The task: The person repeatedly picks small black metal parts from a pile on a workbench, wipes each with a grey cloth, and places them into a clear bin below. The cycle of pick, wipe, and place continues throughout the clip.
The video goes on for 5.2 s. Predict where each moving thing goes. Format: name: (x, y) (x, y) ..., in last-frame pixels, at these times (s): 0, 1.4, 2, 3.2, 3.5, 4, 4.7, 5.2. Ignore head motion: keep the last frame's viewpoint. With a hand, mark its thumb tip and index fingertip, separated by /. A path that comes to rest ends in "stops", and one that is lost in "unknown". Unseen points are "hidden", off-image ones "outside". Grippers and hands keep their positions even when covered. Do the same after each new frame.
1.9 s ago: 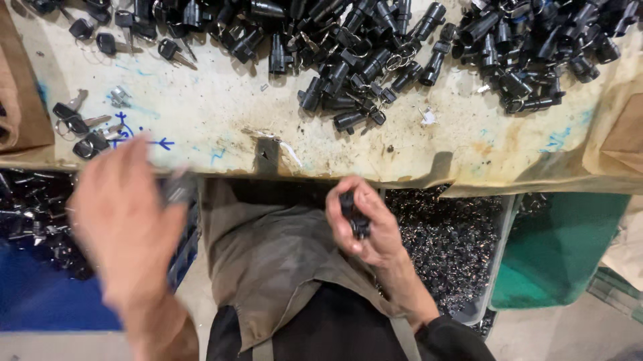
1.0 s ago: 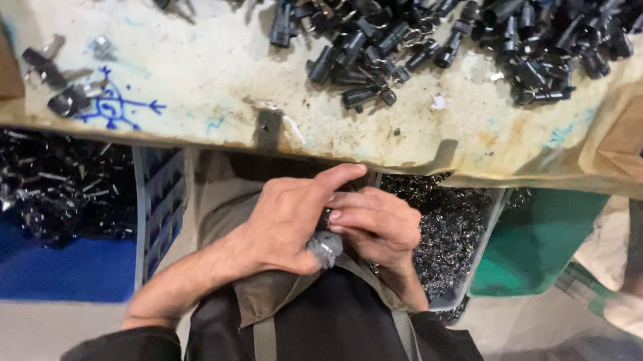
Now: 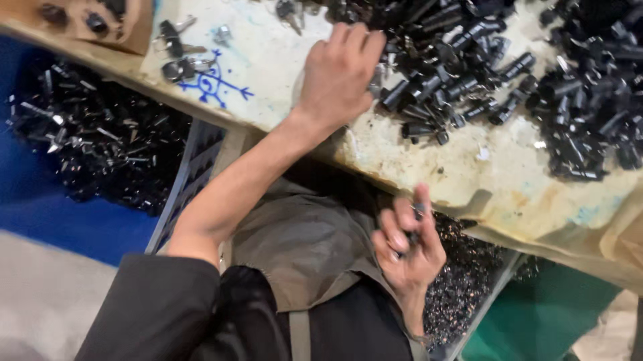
black lock cylinder with keys: hidden (366, 48) (366, 48) (316, 94) (354, 215) hidden hidden hidden
black lock cylinder with keys: (394, 95) (394, 95) (394, 95) (394, 95) (394, 95) (394, 95) (367, 148) (344, 194)
handful of small black switch caps: (413, 223) hidden hidden (410, 233) (404, 242) (402, 230) (399, 217) (405, 229)
left hand: (356, 77)/(374, 39) (355, 266)/(424, 202) (336, 269)/(415, 222) (339, 108)/(331, 82) (370, 234)/(376, 210) (328, 267)/(402, 209) (393, 120)/(410, 71) (380, 217)/(371, 176)
right hand: (435, 221)/(421, 194) (364, 249)/(374, 247) (374, 259)/(377, 254) (431, 225)/(411, 218) (424, 250)/(423, 237) (360, 250)/(365, 240) (417, 217)/(403, 191) (423, 235)/(424, 222)

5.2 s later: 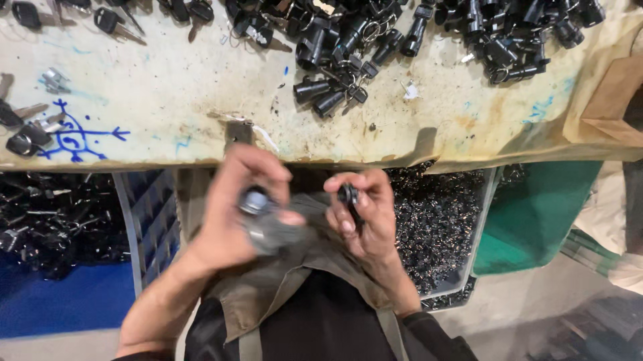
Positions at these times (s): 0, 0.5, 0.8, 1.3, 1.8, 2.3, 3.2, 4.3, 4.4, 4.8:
black lock cylinder with keys: (311, 89) (311, 89) (311, 89) (311, 89) (234, 139) (155, 195) hidden hidden hidden hidden
black lock cylinder with keys: (329, 101) (329, 101) (329, 101) (329, 101) (329, 101) (329, 101) (304, 234) hidden hidden hidden
black lock cylinder with keys: hidden hidden hidden hidden hidden hidden hidden hidden (272, 71) (263, 189)
handful of small black switch caps: (349, 200) (348, 192) (348, 188) (347, 181) (373, 185) (350, 174) hidden (383, 212) (379, 195) (371, 169)
left hand: (302, 209)/(279, 169) (305, 255)/(342, 165) (285, 257)/(334, 171) (162, 225)/(135, 162) (244, 151)/(222, 121) (207, 186)/(141, 148) (316, 246)/(336, 180) (282, 83)/(298, 53) (281, 90)/(272, 58) (292, 199)/(281, 179)
right hand: (368, 199)/(365, 186) (314, 237)/(318, 224) (309, 233)/(309, 223) (361, 170)/(340, 151) (391, 184)/(375, 163) (367, 171)/(350, 153) (319, 233)/(328, 221) (404, 202)/(384, 192) (395, 196)/(385, 185) (386, 178)/(371, 154)

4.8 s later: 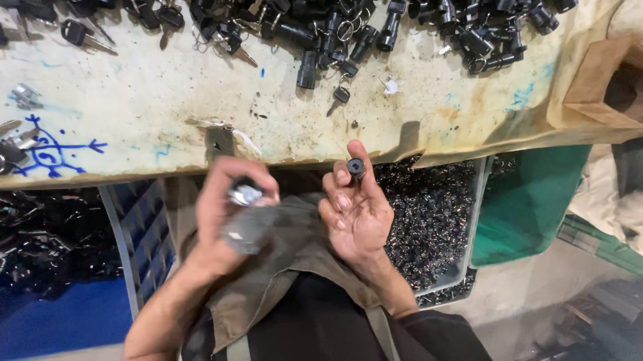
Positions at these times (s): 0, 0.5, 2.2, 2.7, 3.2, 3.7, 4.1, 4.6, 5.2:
black lock cylinder with keys: (244, 193) (315, 222) hidden hidden hidden hidden hidden hidden hidden
black lock cylinder with keys: hidden hidden hidden hidden hidden (217, 186) (319, 228) (311, 224) hidden
handful of small black switch caps: (356, 166) (342, 197) hidden hidden hidden hidden hidden hidden hidden
handful of small black switch caps: hidden hidden hidden (424, 211) (449, 223) (463, 212) (386, 208) (348, 208) (342, 205)
left hand: (274, 201)/(263, 182) (321, 217)/(324, 199) (361, 86)/(388, 63) unknown
right hand: (371, 174)/(354, 151) (360, 194)/(334, 177) (438, 191)/(480, 205) (426, 181)/(441, 177) (469, 204)/(476, 191) (489, 201)/(490, 188) (400, 204)/(394, 190) (345, 210)/(347, 200) (300, 243)/(299, 233)

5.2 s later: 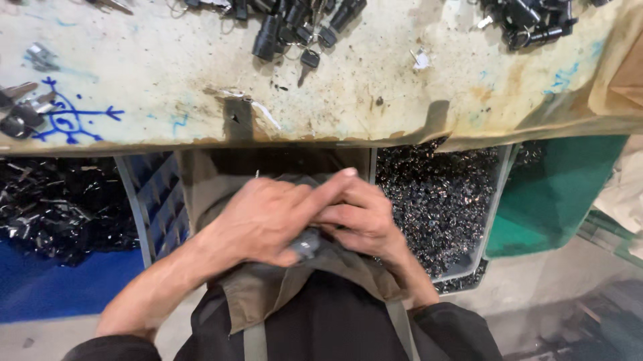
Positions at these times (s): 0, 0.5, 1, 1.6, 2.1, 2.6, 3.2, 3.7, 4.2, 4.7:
black lock cylinder with keys: (266, 38) (266, 38) (190, 126) (289, 175) (316, 214) hidden hidden hidden hidden hidden
black lock cylinder with keys: hidden (257, 2) (257, 2) (257, 2) (257, 2) (257, 2) (261, 2) (301, 195) (313, 203) hidden
handful of small black switch caps: (363, 187) (357, 185) (351, 182) (363, 195) (368, 184) (372, 176) (366, 190) (352, 188) (327, 202) (341, 191)
left hand: (302, 242)/(338, 163) (256, 110)/(198, 60) (264, 135)/(246, 113) (319, 180)/(304, 117) (315, 240)/(339, 149) (184, 226)/(140, 147) (260, 5)/outside (317, 204)/(316, 154) (329, 221)/(342, 149) (308, 237)/(343, 147)
right hand: (316, 224)/(317, 213) (374, 170)/(351, 149) (365, 172)/(358, 152) (376, 207)/(376, 189) (321, 223)/(325, 209) (378, 164)/(365, 152) (380, 159)/(357, 150) (358, 198)/(362, 182) (327, 215)/(337, 202) (320, 209)/(324, 200)

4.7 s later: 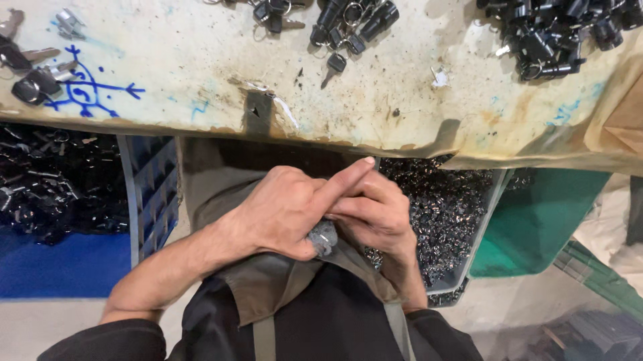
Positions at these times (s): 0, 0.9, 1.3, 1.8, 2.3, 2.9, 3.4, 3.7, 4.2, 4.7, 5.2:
black lock cylinder with keys: hidden hidden outside outside outside (146, 22) (305, 197) (325, 215) hidden hidden hidden
handful of small black switch caps: (351, 196) (371, 182) (367, 192) (351, 186) (337, 182) (364, 182) (348, 194) (354, 189) (364, 182) (374, 175) (362, 188)
right hand: (328, 213)/(334, 203) (383, 177)/(383, 154) (374, 204)/(383, 186) (330, 211)/(337, 201) (361, 156)/(345, 147) (381, 169)/(362, 153) (359, 201)/(360, 181) (330, 217)/(339, 206) (326, 188)/(320, 177) (387, 165)/(367, 133) (375, 195)/(382, 170)

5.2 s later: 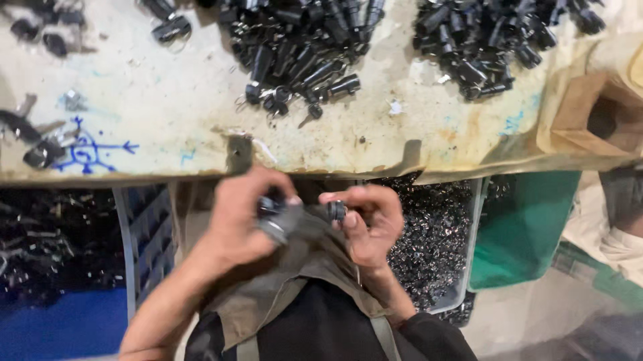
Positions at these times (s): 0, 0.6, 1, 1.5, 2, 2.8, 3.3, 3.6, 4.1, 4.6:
black lock cylinder with keys: (161, 9) (161, 9) (161, 9) (136, 24) (231, 199) hidden hidden hidden hidden hidden
black lock cylinder with keys: hidden hidden hidden hidden hidden hidden hidden hidden (257, 58) (261, 214)
handful of small black switch caps: (338, 211) (336, 199) (336, 193) (356, 200) (332, 205) hidden hidden hidden (336, 191) (338, 217)
left hand: (291, 202)/(282, 182) (288, 259)/(326, 179) (101, 242)/(53, 189) (120, 25)/(133, 2) (251, 225)/(254, 194) (264, 268)/(282, 193) (241, 225)/(262, 192) (151, 220)/(153, 179) (261, 77)/(239, 41) (278, 211)/(273, 181)
right hand: (350, 216)/(354, 193) (312, 239)/(306, 228) (343, 169)/(331, 157) (371, 199)/(355, 176) (349, 208)/(341, 191) (271, 253)/(272, 245) (272, 249)/(267, 242) (305, 222)/(301, 213) (351, 188)/(320, 174) (345, 220)/(347, 202)

